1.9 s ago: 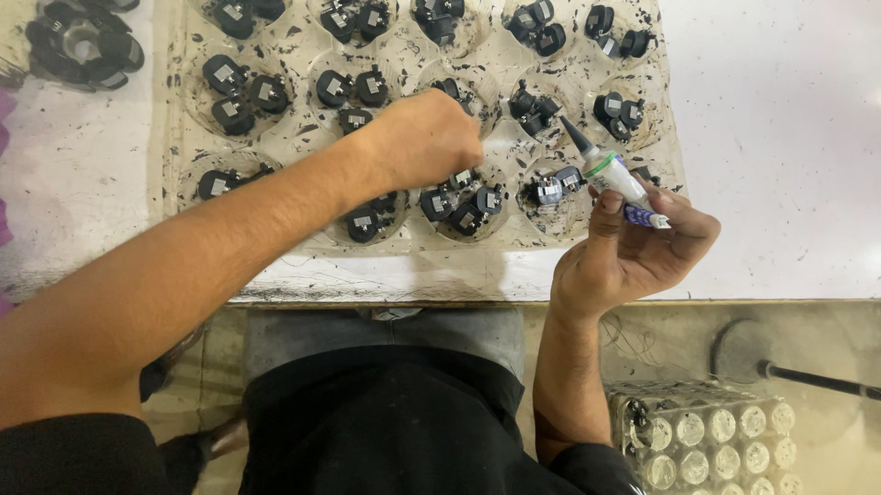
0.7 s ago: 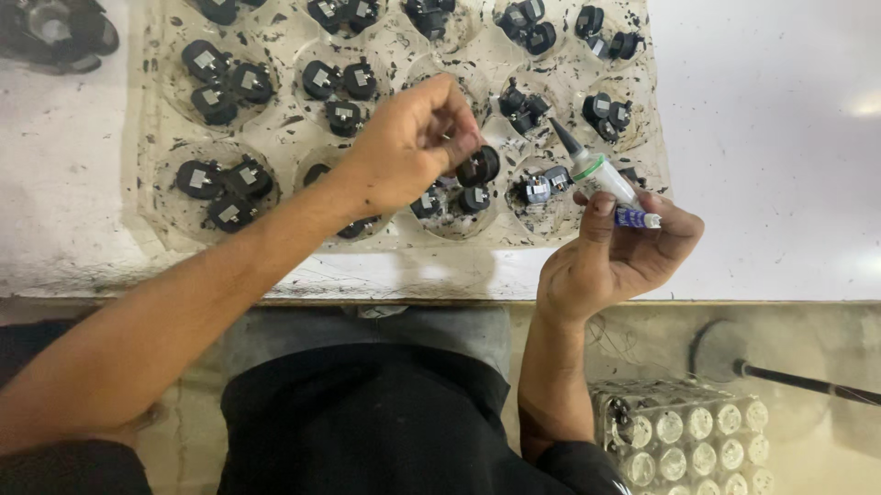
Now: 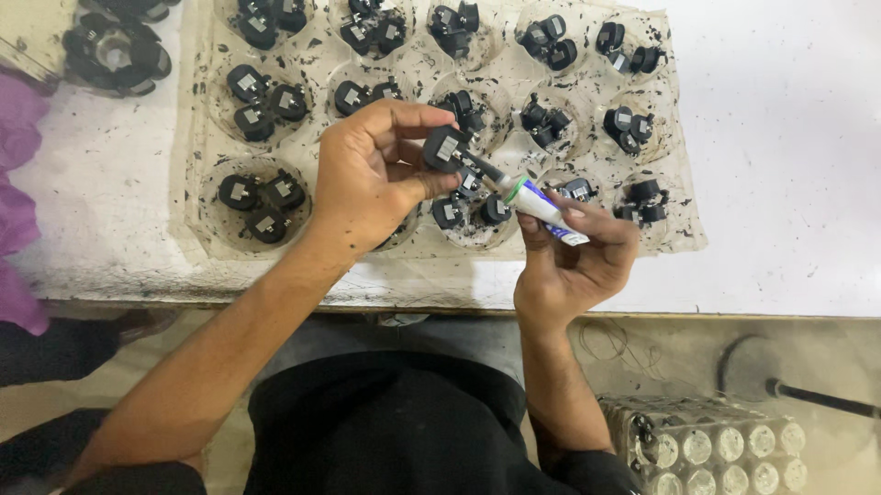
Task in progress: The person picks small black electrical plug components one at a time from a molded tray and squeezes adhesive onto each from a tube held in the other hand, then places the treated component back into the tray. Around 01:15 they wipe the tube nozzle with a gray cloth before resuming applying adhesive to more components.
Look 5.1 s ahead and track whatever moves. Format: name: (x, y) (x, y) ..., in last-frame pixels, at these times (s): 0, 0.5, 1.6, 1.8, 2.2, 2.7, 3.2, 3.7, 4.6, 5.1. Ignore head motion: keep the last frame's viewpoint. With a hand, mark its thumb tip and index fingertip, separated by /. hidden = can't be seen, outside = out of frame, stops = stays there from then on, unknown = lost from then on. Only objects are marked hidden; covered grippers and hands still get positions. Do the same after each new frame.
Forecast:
white adhesive tube with dark nozzle: (527, 199) (510, 199) (513, 201) (540, 197) (529, 198) (519, 190) (635, 196) (644, 210) (675, 223) (675, 232)
small black plug component: (443, 148) (446, 139) (450, 146) (462, 157) (467, 166) (459, 163) (482, 237) stops
left hand: (453, 177)/(452, 123) (450, 169)/(457, 116) (455, 171)/(456, 120) (462, 173)/(466, 134) (461, 176)/(476, 147) (448, 167)/(468, 145) (456, 250)/(485, 219) (467, 217)/(471, 220) (536, 221)/(543, 193) (550, 195)/(559, 185)
right hand: (527, 213)/(577, 222) (501, 211)/(552, 223) (511, 212)/(560, 225) (539, 207)/(588, 224) (525, 204)/(574, 225) (517, 201)/(567, 212) (632, 213)/(679, 228) (638, 227)/(688, 245) (672, 242)/(716, 260) (677, 250)/(711, 267)

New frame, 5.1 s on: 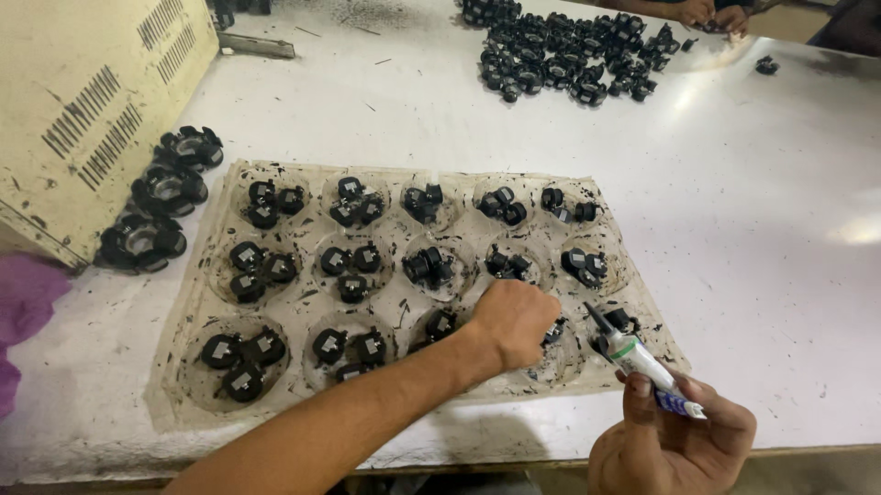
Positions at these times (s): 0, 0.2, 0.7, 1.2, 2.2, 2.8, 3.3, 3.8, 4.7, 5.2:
white adhesive tube with dark nozzle: (640, 362) (640, 362) (539, 344) (537, 353) (531, 359) (531, 365) (551, 353) (542, 354) (613, 360) (658, 366)
small black plug component: (519, 327) (518, 321) (459, 307) (464, 300) (467, 309) (464, 307) (480, 317) (482, 323) (502, 336) (529, 346)
left hand: (524, 337)/(532, 326) (523, 349)/(528, 316) (476, 334)/(471, 288) (474, 326)/(477, 279) (476, 337)/(482, 287) (470, 337)/(476, 289) (481, 336)/(485, 298) (480, 337)/(487, 309) (503, 359)/(508, 317) (528, 375)/(492, 346)
right hand: (648, 380)/(687, 395) (651, 383)/(697, 396) (540, 360)/(585, 358) (537, 369)/(580, 377) (530, 367)/(578, 383) (525, 370)/(572, 387) (551, 362)/(598, 375) (534, 362)/(587, 382) (615, 372)/(659, 389) (664, 383)/(708, 404)

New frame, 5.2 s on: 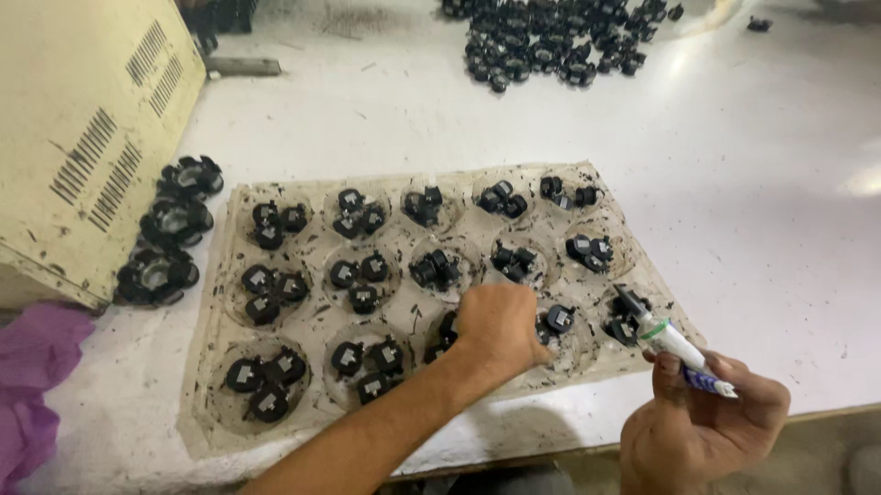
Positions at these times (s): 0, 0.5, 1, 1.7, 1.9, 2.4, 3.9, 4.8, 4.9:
white adhesive tube with dark nozzle: (672, 342) (680, 349) (669, 350) (558, 369) (548, 377) (541, 380) (559, 368) (552, 367) (551, 367)
small black plug component: (557, 319) (557, 319) (524, 324) (472, 333) (472, 337) (472, 334) (484, 339) (479, 344) (477, 344)
left hand: (544, 363)/(506, 338) (552, 357)/(530, 325) (562, 314)/(562, 303) (490, 356)/(477, 303) (483, 362)/(477, 315) (477, 360)/(475, 312) (488, 356)/(488, 319) (482, 353)/(490, 324) (480, 354)/(488, 322)
right hand: (679, 358)/(725, 374) (686, 363)/(733, 377) (673, 369)/(721, 379) (557, 381)/(602, 382) (551, 392)/(593, 391) (539, 391)/(585, 399) (560, 377)/(612, 385) (542, 373)/(601, 391) (544, 375)/(603, 390)

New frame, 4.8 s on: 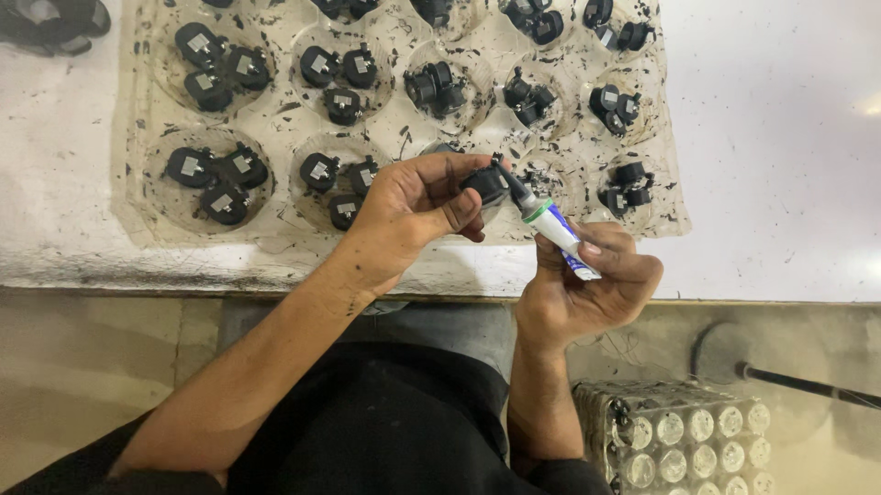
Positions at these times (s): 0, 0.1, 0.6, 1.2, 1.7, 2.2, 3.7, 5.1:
white adhesive tube with dark nozzle: (552, 226) (551, 226) (550, 231) (726, 258) (701, 256) (684, 246) (539, 235) (517, 234)
small black plug component: (486, 186) (484, 185) (479, 186) (571, 195) (563, 189) (556, 182) stops
small black plug component: (449, 96) (449, 96) (449, 96) (449, 96) (449, 96) hidden (430, 151) (448, 168)
left hand: (479, 196)/(493, 165) (478, 196)/(492, 163) (462, 188)/(494, 173) (556, 217)/(568, 178) (538, 193)/(536, 178) (447, 93)/(448, 73) (487, 183)/(460, 116) (442, 199)/(460, 138)
right hand: (540, 229)/(595, 258) (542, 232)/(597, 258) (542, 234)/(597, 262) (733, 276)/(764, 294) (708, 271)/(737, 288) (684, 257)/(715, 276) (531, 250)/(578, 266) (504, 240)/(554, 248)

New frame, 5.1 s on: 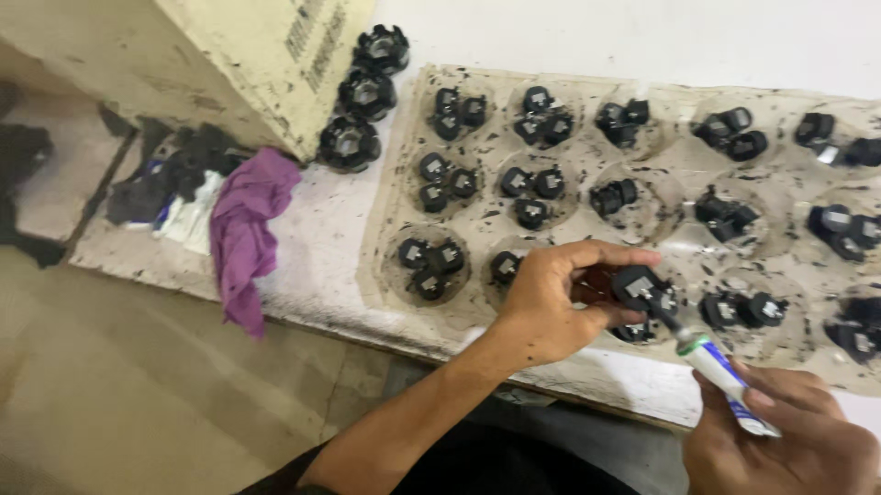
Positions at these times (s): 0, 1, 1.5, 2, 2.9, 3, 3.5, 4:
white adhesive tube with dark nozzle: (713, 366) (749, 375) (729, 370) (737, 366) (810, 365) (805, 361) (773, 340) (707, 318)
small black plug component: (636, 286) (643, 296) (645, 310) (646, 302) (649, 228) stops
small black plug component: (603, 201) (603, 201) (603, 201) (603, 201) (620, 213) (622, 215) (632, 222) (603, 241)
left hand: (625, 314)/(652, 260) (649, 326)/(661, 272) (638, 323)/(655, 293) (639, 317)/(656, 280) (618, 220)/(641, 196) (604, 207)/(620, 189) (632, 248)/(637, 213) (603, 270)/(605, 219)
right hand: (694, 368)/(767, 393) (739, 371)/(828, 419) (721, 361)/(797, 420) (735, 367)/(822, 410) (807, 375)/outside (800, 369)/(877, 407) (771, 355)/(831, 382) (698, 326)/(763, 346)

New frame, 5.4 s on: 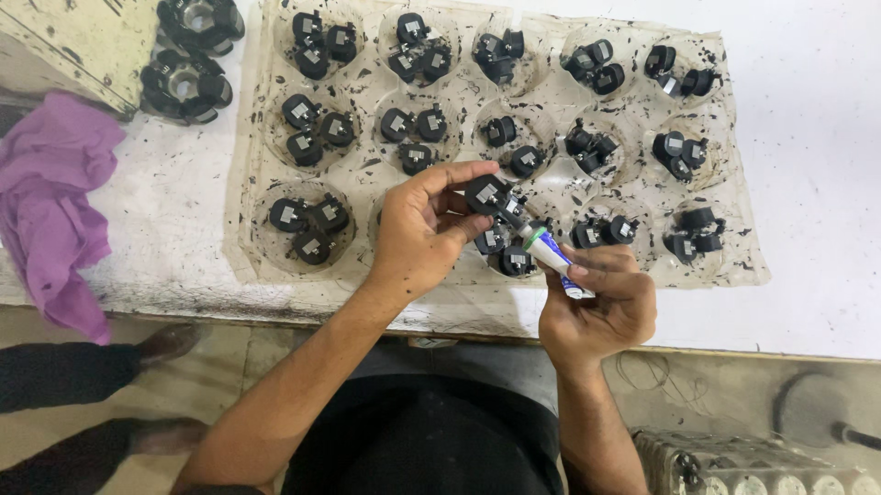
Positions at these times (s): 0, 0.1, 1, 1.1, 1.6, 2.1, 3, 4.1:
white adhesive tube with dark nozzle: (548, 253) (548, 253) (569, 256) (568, 255) (625, 250) (637, 250) (623, 259) (564, 279)
small black plug component: (486, 194) (486, 194) (503, 221) (504, 221) (492, 176) (493, 169) (494, 159) (494, 159)
small black plug component: (498, 131) (498, 131) (498, 131) (498, 131) (498, 131) (498, 131) (510, 133) (479, 217)
left hand: (487, 226)/(495, 169) (489, 228)/(494, 171) (497, 229)/(513, 204) (495, 228)/(513, 205) (501, 206)/(499, 162) (509, 173)/(467, 137) (515, 124)/(514, 95) (487, 246)/(490, 190)
right hand: (545, 254)/(590, 275) (545, 255)/(590, 276) (563, 254)/(611, 278) (562, 254)/(611, 278) (621, 258)/(673, 279) (630, 258)/(679, 283) (622, 272)/(670, 289) (551, 281)/(606, 299)

